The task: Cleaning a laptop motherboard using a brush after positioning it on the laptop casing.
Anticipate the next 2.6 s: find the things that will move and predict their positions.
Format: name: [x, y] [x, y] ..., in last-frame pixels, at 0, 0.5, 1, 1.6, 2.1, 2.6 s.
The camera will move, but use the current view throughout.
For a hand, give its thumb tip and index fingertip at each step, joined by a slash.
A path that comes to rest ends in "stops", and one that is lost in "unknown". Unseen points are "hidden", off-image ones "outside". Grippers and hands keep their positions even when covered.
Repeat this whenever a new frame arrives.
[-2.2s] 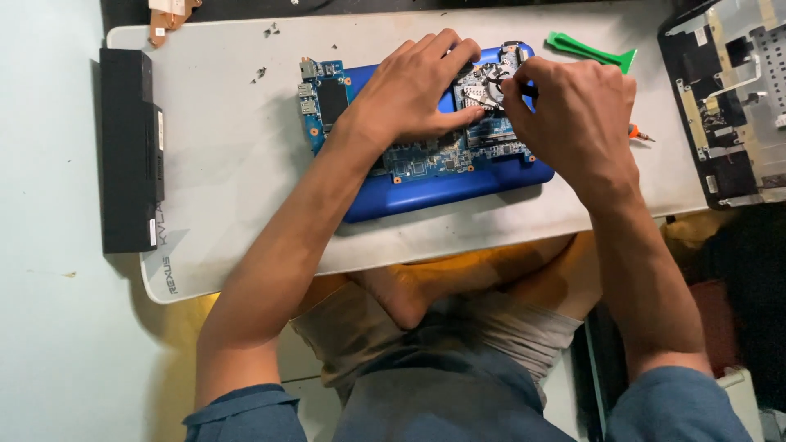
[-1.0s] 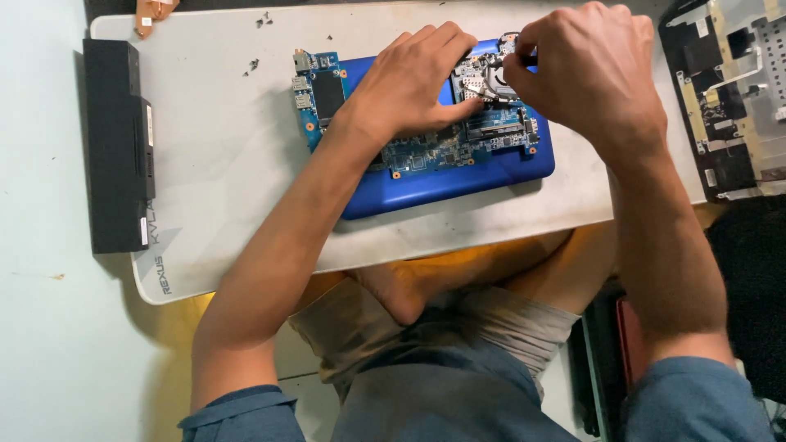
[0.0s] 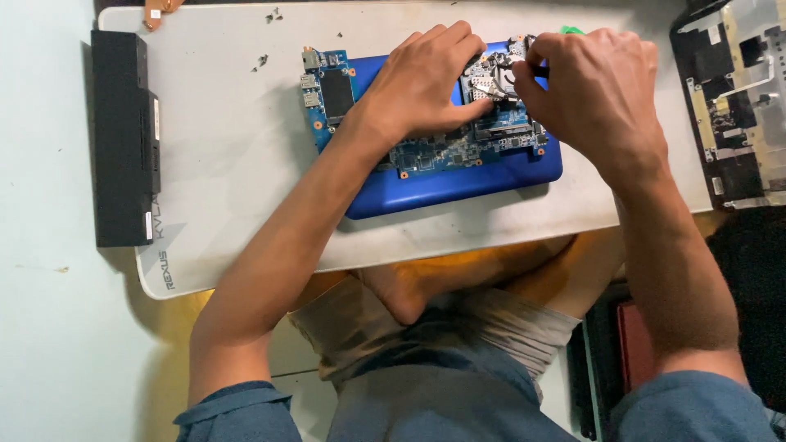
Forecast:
blue laptop motherboard: [435, 142] [438, 144] [435, 137] [443, 139] stops
small cooling fan with metal heatsink: [495, 79] [519, 100] [520, 90] [610, 9] outside outside
dark metal tweezers: [536, 70] [571, 56] [566, 86] [647, 57] outside outside
left hand: [482, 99]/[478, 51] [488, 103]/[479, 50] [484, 98]/[492, 42] stops
right hand: [524, 55]/[539, 60] [576, 51]/[590, 65] [516, 102]/[563, 80] [642, 14]/[605, 35] outside outside

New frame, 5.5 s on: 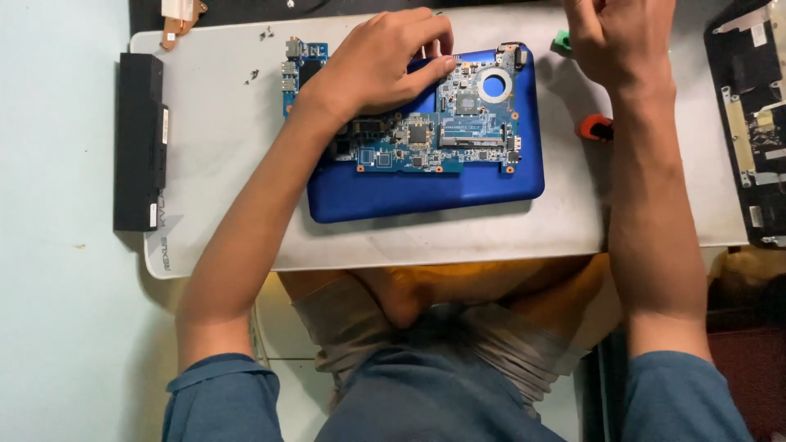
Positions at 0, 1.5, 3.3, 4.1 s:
dark metal tweezers: hidden [558, 9] [559, 76] [559, 76]
left hand: [450, 57]/[439, 50] [428, 62]/[443, 57] [399, 12]/outside [451, 124]/[435, 33]
right hand: outside/[589, 21] [533, 3]/[554, 10] unknown

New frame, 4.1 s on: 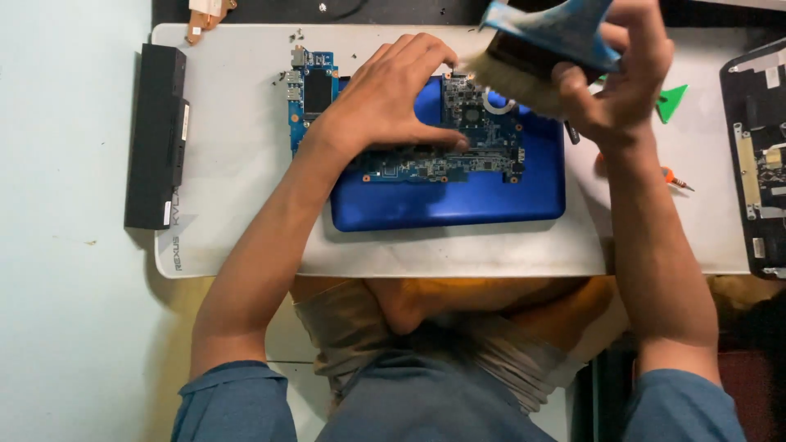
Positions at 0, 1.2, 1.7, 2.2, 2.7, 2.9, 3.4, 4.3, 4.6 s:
wide blue-handled paintbrush: [549, 39] [511, 55] [498, 58] [490, 74] [488, 65] [493, 66] [498, 55] [504, 66] [504, 70]
right hand: [558, 66]/[588, 15] [491, 80]/[512, 44] [486, 87]/[509, 55] [482, 101]/[498, 60] [480, 88]/[502, 60] [482, 97]/[498, 54] [489, 80]/[508, 39] [494, 88]/[510, 50] [494, 91]/[510, 51]

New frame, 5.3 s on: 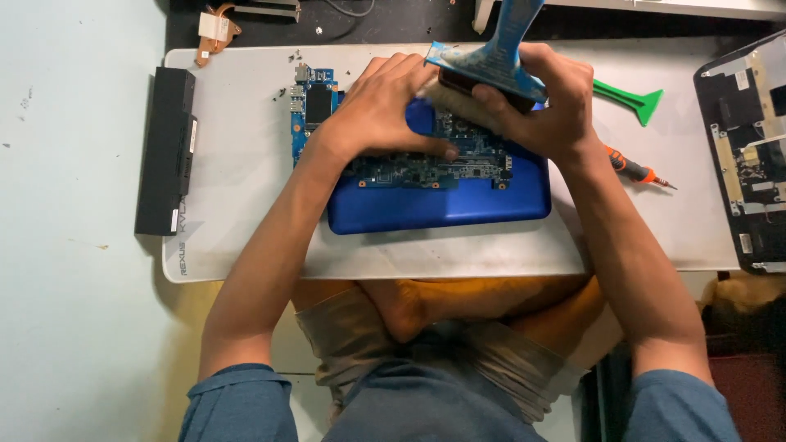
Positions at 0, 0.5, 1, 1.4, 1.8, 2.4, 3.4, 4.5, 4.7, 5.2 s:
wide blue-handled paintbrush: [490, 69] [476, 78] [484, 66] [495, 64] [486, 63] [479, 85] [492, 57] [501, 58] [489, 68] [495, 62]
left hand: [452, 157]/[439, 83] [450, 159]/[445, 69] [452, 159]/[441, 79] [452, 156]/[444, 67] [453, 157]/[444, 69] [449, 158]/[448, 81] [450, 154]/[444, 65] stops
right hand: [477, 89]/[495, 52] [467, 102]/[481, 62] [473, 91]/[487, 57] [482, 85]/[498, 44] [476, 85]/[488, 45] [473, 110]/[480, 71] [481, 78]/[497, 41] [488, 78]/[498, 45] [481, 90]/[488, 55] [485, 82]/[499, 51]

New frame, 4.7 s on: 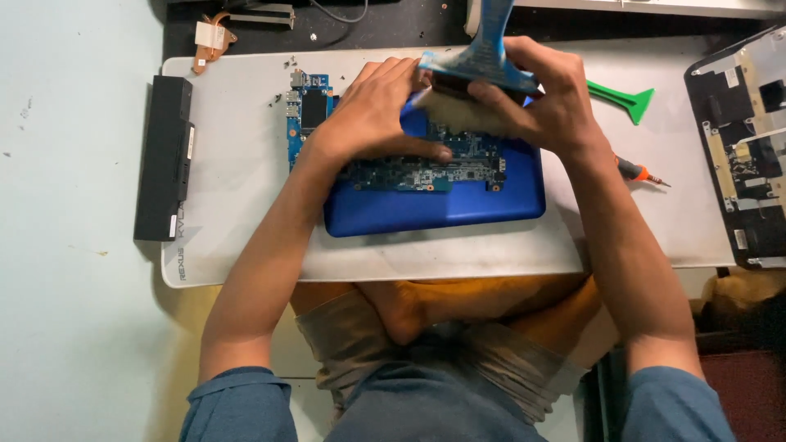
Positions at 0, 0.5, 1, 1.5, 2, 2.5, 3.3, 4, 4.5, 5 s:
wide blue-handled paintbrush: [480, 70] [486, 65] [515, 43] [520, 46] [518, 40] [533, 26] [523, 44] [525, 40] [520, 39] [520, 46]
left hand: [447, 160]/[430, 72] [447, 161]/[434, 74] [450, 162]/[437, 84] stops
right hand: [473, 92]/[479, 57] [477, 84]/[489, 53] [501, 58]/[521, 21] [506, 61]/[526, 28] [505, 57]/[524, 21] [520, 45]/[541, 6] [511, 58]/[531, 23] [511, 53]/[535, 19] [505, 55]/[525, 17] [505, 58]/[528, 17]

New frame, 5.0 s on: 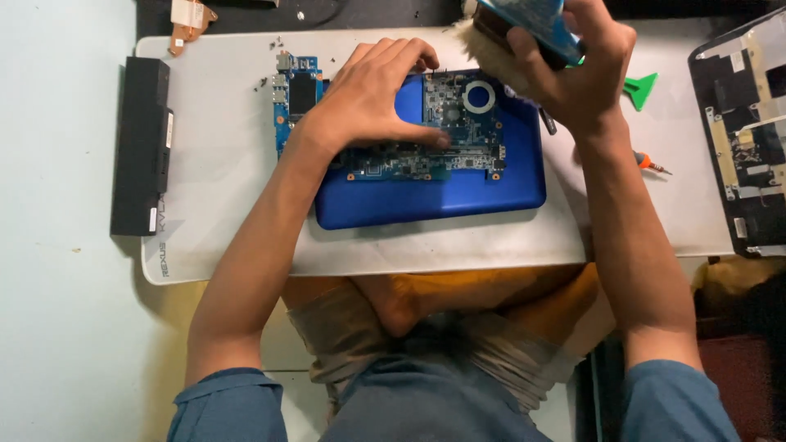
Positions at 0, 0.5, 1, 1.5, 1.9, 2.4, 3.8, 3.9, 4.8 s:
wide blue-handled paintbrush: [528, 23] [489, 46] [478, 46] [467, 53] [469, 52] [467, 73] [485, 31] [490, 38] [494, 27]
left hand: [448, 149]/[433, 68] [448, 142]/[430, 65] [447, 144]/[439, 44] [450, 140]/[433, 63] [448, 142]/[432, 65] [446, 147]/[440, 56] [445, 154]/[438, 28] [444, 155]/[434, 42] [443, 160]/[440, 29]
right hand: [511, 37]/outside [478, 66]/[493, 28] [472, 69]/[490, 25] [460, 79]/[484, 51] [462, 76]/[488, 56] [459, 96]/[471, 63] [474, 53]/[496, 4] [477, 62]/[497, 15] [482, 47]/[500, 8]

